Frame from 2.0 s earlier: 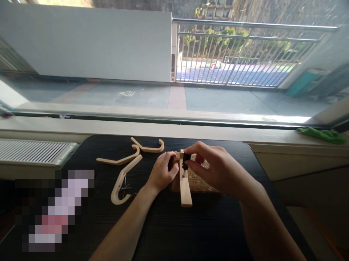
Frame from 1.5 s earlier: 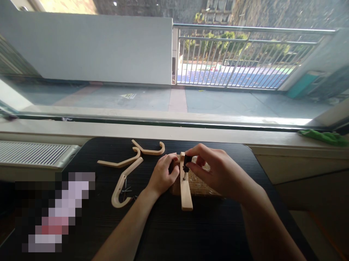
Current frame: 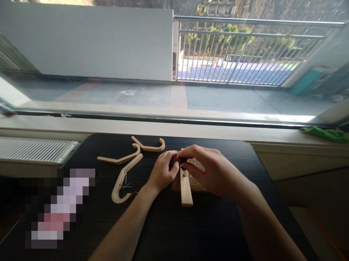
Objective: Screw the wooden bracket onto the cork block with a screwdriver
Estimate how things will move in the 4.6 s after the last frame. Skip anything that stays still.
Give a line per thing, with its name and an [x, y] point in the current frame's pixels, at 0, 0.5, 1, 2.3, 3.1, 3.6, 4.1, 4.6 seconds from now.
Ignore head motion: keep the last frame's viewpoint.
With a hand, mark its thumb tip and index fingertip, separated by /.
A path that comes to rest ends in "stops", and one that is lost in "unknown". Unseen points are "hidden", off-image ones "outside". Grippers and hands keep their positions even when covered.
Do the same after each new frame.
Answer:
right hand: [185, 165]/[180, 162] [189, 161]/[186, 158] [186, 163]/[185, 158] [188, 159]/[185, 159] [192, 161]/[185, 162] [192, 163]/[186, 162] stops

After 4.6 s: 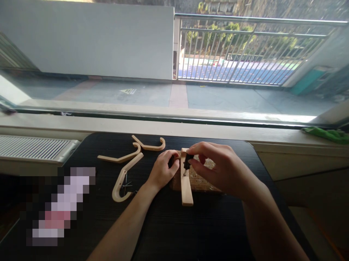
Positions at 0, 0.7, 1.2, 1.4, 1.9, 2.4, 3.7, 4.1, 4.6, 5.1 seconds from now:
stubby black screwdriver: [188, 160] [188, 159] [186, 161] [182, 161] [184, 158] [191, 154] stops
left hand: [177, 160]/[180, 157] [177, 160]/[180, 157] [176, 161]/[179, 158] [176, 161]/[178, 159] [176, 160]/[180, 156] [178, 158]/[180, 152] [177, 162]/[182, 149] [198, 211]/[178, 166] [192, 197]/[179, 170] [188, 199]/[180, 171]
right hand: [191, 161]/[188, 159] [188, 162]/[190, 159] [185, 164]/[185, 159] [182, 166]/[178, 158] [180, 164]/[172, 152] [187, 159]/[185, 146] [186, 158]/[177, 145] stops

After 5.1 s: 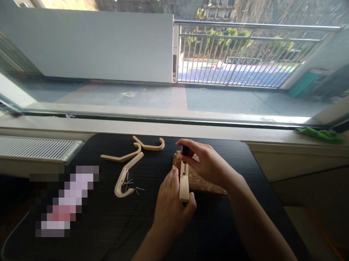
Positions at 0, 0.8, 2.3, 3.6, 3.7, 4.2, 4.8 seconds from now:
stubby black screwdriver: [186, 152] [185, 154] [183, 163] [185, 164] stops
left hand: [186, 195]/[178, 169] [173, 156]/[177, 154] [174, 157]/[180, 152] stops
right hand: [182, 158]/[175, 145] [182, 159]/[175, 148] [187, 164]/[169, 153] [185, 166]/[180, 163] [185, 165]/[181, 162] [183, 166]/[181, 163] [182, 167]/[184, 164]

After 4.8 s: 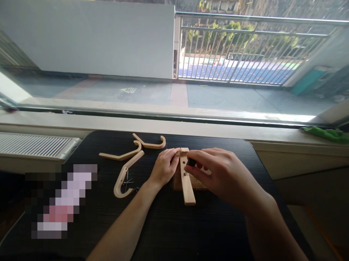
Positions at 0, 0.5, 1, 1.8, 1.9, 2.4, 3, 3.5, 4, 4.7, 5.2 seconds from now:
left hand: [178, 155]/[183, 151] [178, 156]/[183, 152] [178, 157]/[184, 151] [179, 157]/[183, 151] [179, 156]/[183, 151] [179, 156]/[183, 151] [180, 156]/[184, 153] [179, 156]/[182, 157] [177, 157]/[180, 159] [177, 162]/[183, 152] [178, 160]/[184, 152]
right hand: [186, 168]/[188, 165] [184, 167]/[186, 166] [189, 171]/[179, 170] [193, 168]/[181, 166] [191, 167]/[178, 163] [187, 164]/[177, 158] [182, 171]/[178, 171] [184, 152]/[186, 177] [177, 153]/[183, 172] [180, 166]/[171, 174] [177, 165]/[172, 170]

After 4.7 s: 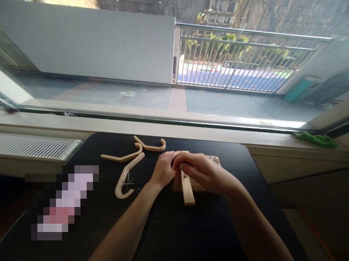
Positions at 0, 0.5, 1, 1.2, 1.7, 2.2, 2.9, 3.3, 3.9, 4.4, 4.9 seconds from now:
right hand: [181, 167]/[173, 174] [178, 166]/[174, 170] [182, 169]/[170, 171] [190, 168]/[168, 168] [188, 164]/[170, 161] [187, 162]/[171, 158] [187, 164]/[173, 159] [188, 164]/[174, 159] [187, 165]/[175, 155] [187, 166]/[173, 157] [193, 165]/[176, 152]

